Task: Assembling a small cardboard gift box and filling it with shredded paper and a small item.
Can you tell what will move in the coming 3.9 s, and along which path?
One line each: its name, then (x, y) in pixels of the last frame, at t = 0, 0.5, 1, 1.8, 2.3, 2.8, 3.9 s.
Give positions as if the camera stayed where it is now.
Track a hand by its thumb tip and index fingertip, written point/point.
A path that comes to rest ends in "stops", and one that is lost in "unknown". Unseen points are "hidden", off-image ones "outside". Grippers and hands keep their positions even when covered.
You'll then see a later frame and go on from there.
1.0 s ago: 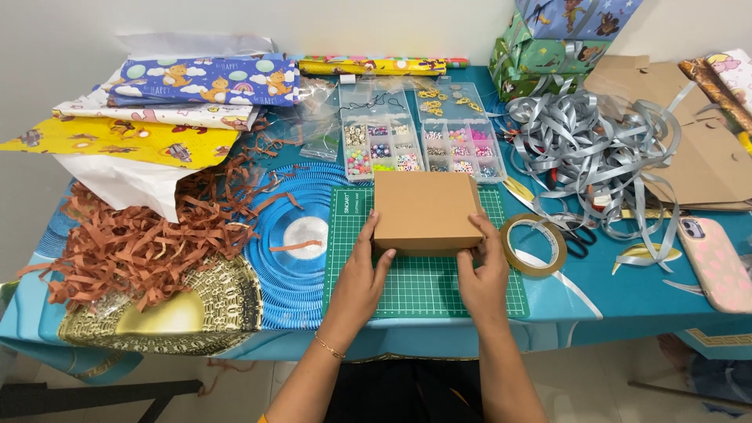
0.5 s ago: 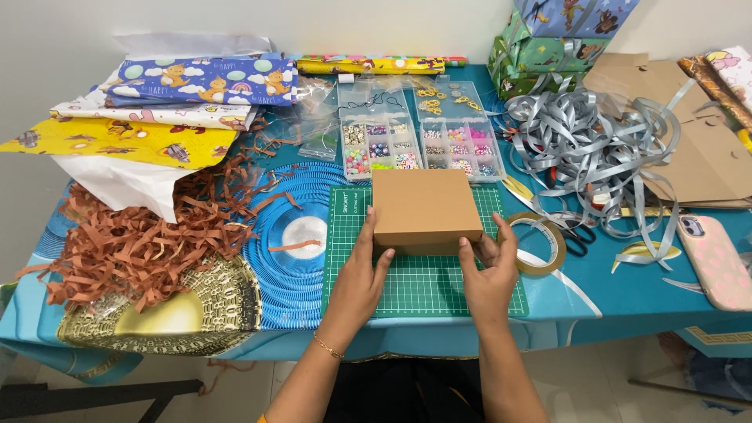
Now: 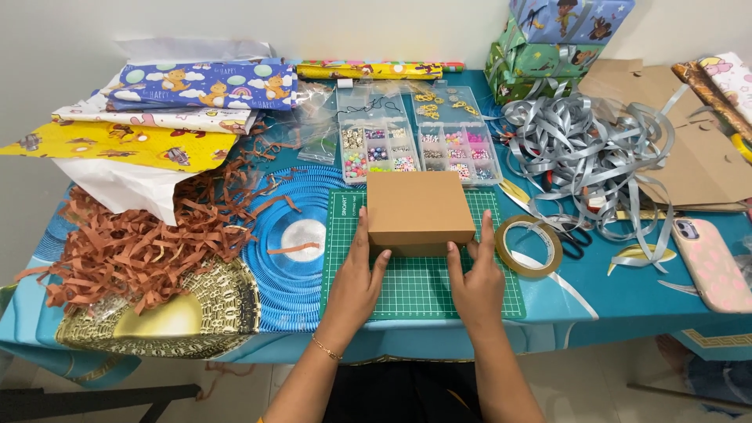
small brown cardboard box: (419, 213) (421, 215) (415, 214) (414, 212) (411, 212) (411, 209) (634, 228)
left hand: (391, 251)/(363, 208) (385, 249)/(370, 215) (379, 251)/(361, 214) (372, 252)/(331, 219) (374, 253)/(361, 220) (375, 247)/(366, 226) (586, 280)/(584, 237)
right hand: (453, 248)/(491, 213) (455, 253)/(502, 219) (454, 249)/(476, 213) (452, 249)/(471, 216) (450, 250)/(466, 216) (451, 247)/(463, 221) (683, 278)/(713, 264)

